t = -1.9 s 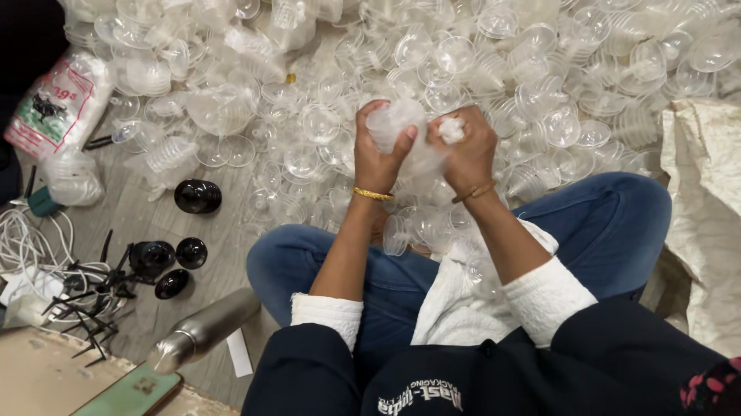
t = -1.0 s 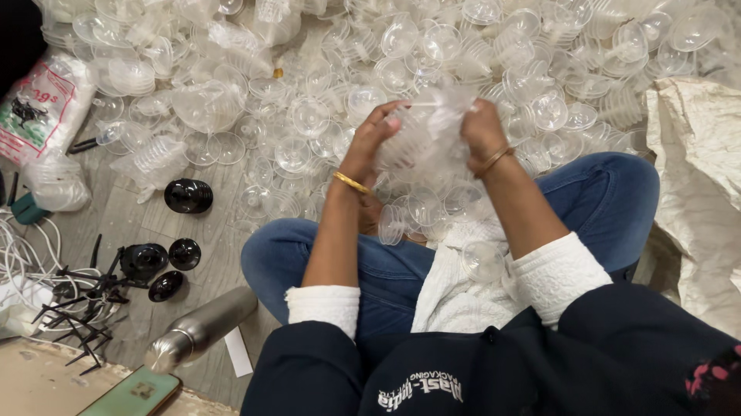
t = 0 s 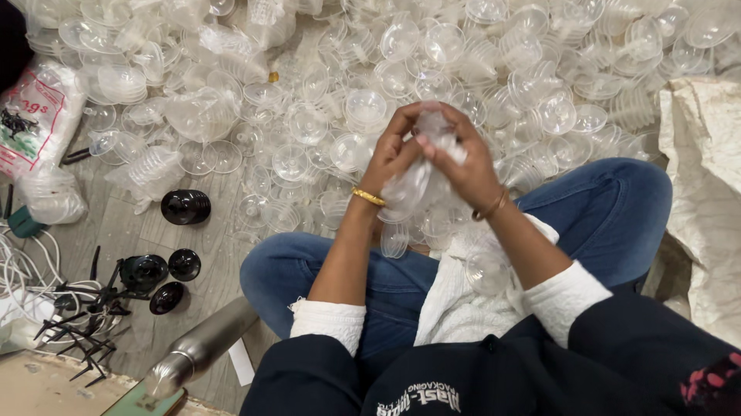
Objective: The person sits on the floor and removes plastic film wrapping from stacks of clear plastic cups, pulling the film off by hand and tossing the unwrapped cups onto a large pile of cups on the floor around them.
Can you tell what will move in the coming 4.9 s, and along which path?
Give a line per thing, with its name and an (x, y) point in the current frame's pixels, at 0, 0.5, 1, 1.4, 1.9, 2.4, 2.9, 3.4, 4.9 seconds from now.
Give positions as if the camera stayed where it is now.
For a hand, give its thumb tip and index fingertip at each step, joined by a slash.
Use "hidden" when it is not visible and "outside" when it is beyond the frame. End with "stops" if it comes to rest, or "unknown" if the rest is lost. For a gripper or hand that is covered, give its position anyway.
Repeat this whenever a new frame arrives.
crumpled plastic film: (440, 141) (464, 166) (469, 138) (421, 124) (421, 131) (427, 137) (497, 92) (438, 115) (427, 128)
stack of clear plastic cups: hidden hidden (398, 34) (380, 116) (386, 126) (395, 134) (411, 141) (400, 127) (397, 146)
left hand: (427, 141)/(432, 110) (401, 4)/outside (379, 42)/(386, 35) (391, 133)/(385, 131) (405, 118)/(359, 67) (413, 114)/(381, 77) (410, 119)/(402, 97) (373, 93)/(374, 75) (371, 93)/(367, 95)
right hand: (432, 155)/(438, 113) (470, 164)/(462, 151) (449, 140)/(463, 120) (400, 135)/(414, 86) (405, 141)/(404, 109) (408, 144)/(411, 126) (476, 90)/(486, 83) (426, 114)/(420, 116) (410, 130)/(409, 123)

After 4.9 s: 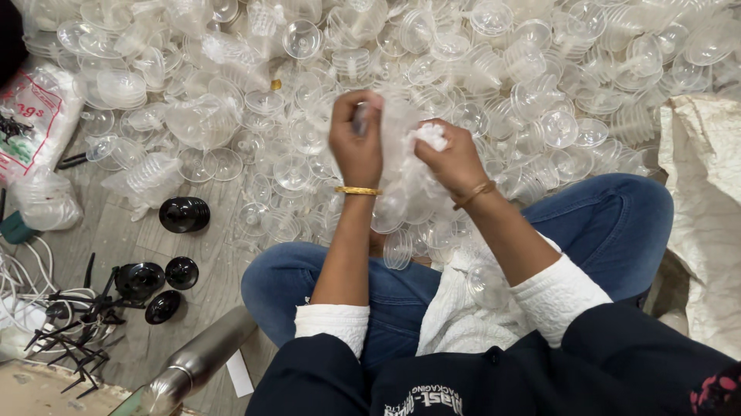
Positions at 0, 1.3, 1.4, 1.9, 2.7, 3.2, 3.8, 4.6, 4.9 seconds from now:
crumpled plastic film: (430, 138) (430, 146) (423, 145) (476, 128) (658, 226) hidden hidden hidden hidden
white woven sack: (706, 214) (706, 214) (706, 214) (706, 214) (706, 214) outside outside stops
left hand: (374, 103)/(370, 104) (376, 109)/(376, 105) (378, 113)/(380, 106) (344, 104)/(347, 102) (612, 241)/(631, 237) (343, 193)/(341, 173) (340, 205)/(292, 148) (328, 142)/(319, 128) (317, 239)/(318, 255)
right hand: (412, 140)/(411, 133) (405, 154)/(415, 123) (400, 156)/(406, 124) (447, 145)/(477, 83) (674, 229)/(683, 230) (664, 272)/(672, 266) (506, 245)/(517, 207) (473, 164)/(466, 117) (452, 179)/(439, 150)

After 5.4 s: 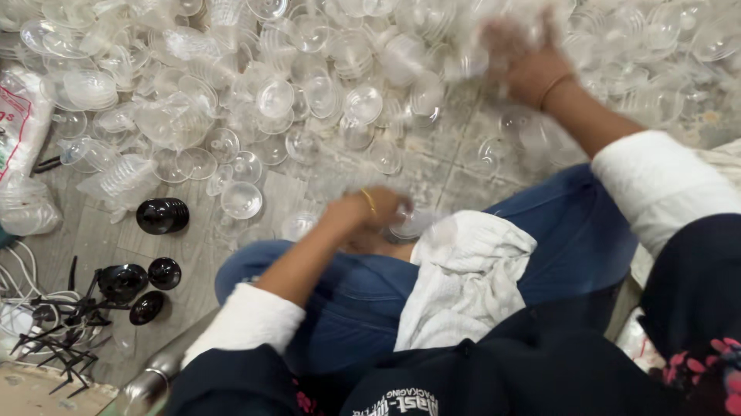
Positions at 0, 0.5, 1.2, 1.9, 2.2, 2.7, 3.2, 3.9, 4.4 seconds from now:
wrapped stack of wide clear cups: (174, 119) (174, 119) (174, 119) (174, 119) (174, 119) (174, 119) (174, 119) (246, 43) (368, 75)
white towel: (463, 280) (463, 280) (455, 232) (460, 318) stops
left hand: (403, 210)/(409, 198) (412, 256)/(425, 210) (455, 295)/(454, 271) (222, 259)/(203, 233) (281, 256)/(279, 245) (286, 215)/(270, 192) (285, 246)/(275, 232) (270, 85)/(212, 45) (163, 97)/(97, 95)
right hand: (494, 87)/(476, 56) (582, 205)/(591, 183) (635, 51)/(629, 45) (484, 169)/(463, 128) (421, 218)/(423, 212) (431, 261)/(433, 265) (359, 192)/(334, 176) (376, 215)/(359, 190) (374, 220)/(357, 193)

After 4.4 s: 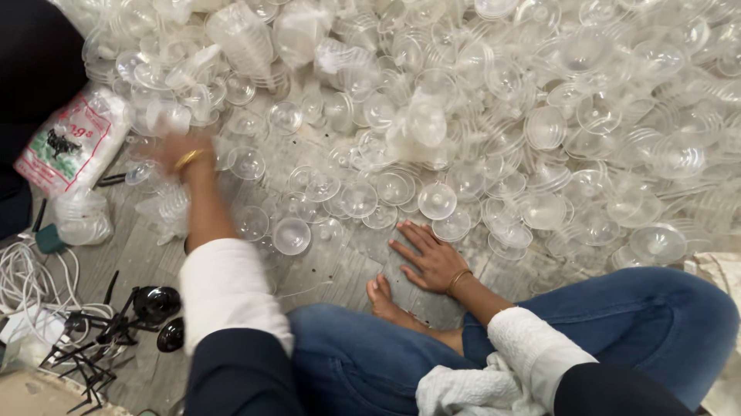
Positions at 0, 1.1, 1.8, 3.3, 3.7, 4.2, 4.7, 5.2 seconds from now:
stack of clear plastic cups: hidden hidden hidden (411, 147) (412, 199) (448, 197) (427, 184) (426, 187)
left hand: (222, 124)/(164, 116) (412, 138)/(401, 94) (306, 261)/(302, 242) (364, 156)/(362, 133) (418, 217)/(409, 170) (446, 221)/(438, 175) (436, 193)/(418, 150) (430, 187)/(413, 151)
right hand: (404, 268)/(391, 240) (427, 241)/(418, 227) (440, 236)/(432, 222) (434, 152)/(435, 137) (441, 193)/(443, 185) (477, 185)/(479, 182) (451, 206)/(448, 172) (452, 198)/(454, 175)

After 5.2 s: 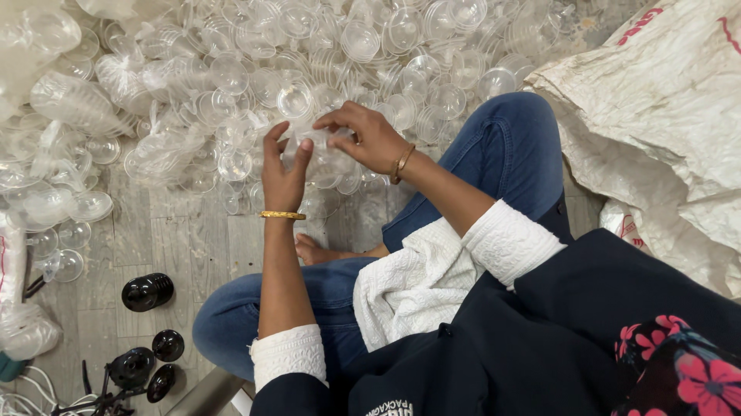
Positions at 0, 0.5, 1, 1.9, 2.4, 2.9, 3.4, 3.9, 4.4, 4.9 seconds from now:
stack of clear plastic cups: (308, 146) (324, 133) (340, 142) (325, 137) (326, 134) (321, 136) (331, 145) (344, 149) (339, 156) (382, 191)
clear plastic film wrapper: hidden hidden hidden hidden hidden hidden hidden (349, 122) (360, 110) (349, 107)
left hand: (310, 143)/(285, 123) (334, 140)/(270, 114) (336, 146)/(317, 125) (299, 134)/(296, 113) (349, 145)/(315, 111) (324, 135)/(307, 117) (339, 146)/(323, 123) (348, 159)/(337, 133) (307, 134)/(323, 118) (330, 138)/(332, 132)
right hand: (331, 142)/(321, 123) (351, 103)/(352, 103) (351, 108)/(352, 108) (352, 112)/(341, 110) (339, 127)/(332, 111) (334, 141)/(333, 125) (341, 142)/(352, 133) (354, 114)/(360, 107) (353, 92)/(358, 88) (348, 82)/(341, 80)

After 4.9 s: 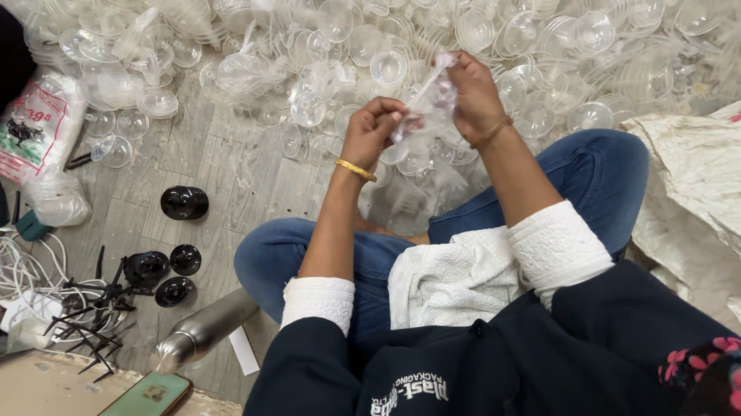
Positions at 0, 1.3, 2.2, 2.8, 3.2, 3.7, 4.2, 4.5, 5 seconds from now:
clear plastic film wrapper: (431, 92) (424, 118) (463, 98) (461, 81) (501, 93) (517, 90) (519, 106) (523, 119) (522, 112)
stack of clear plastic cups: hidden (390, 103) (410, 129) (416, 119) (431, 167) (406, 168) hidden hidden hidden
left hand: (400, 117)/(404, 111) (388, 113)/(373, 101) (383, 97)/(400, 85) (419, 125)/(413, 85) (400, 169)/(442, 136) (364, 63)/(364, 42) (371, 12)/outside outside (395, 42)/(380, 30)
right hand: (440, 68)/(433, 63) (401, 126)/(412, 102) (454, 86)/(453, 86) (455, 85)/(446, 94) (537, 45)/(533, 49) (537, 82)/(525, 71) (513, 104)/(510, 99) (516, 118)/(511, 114) (516, 113)/(512, 111)

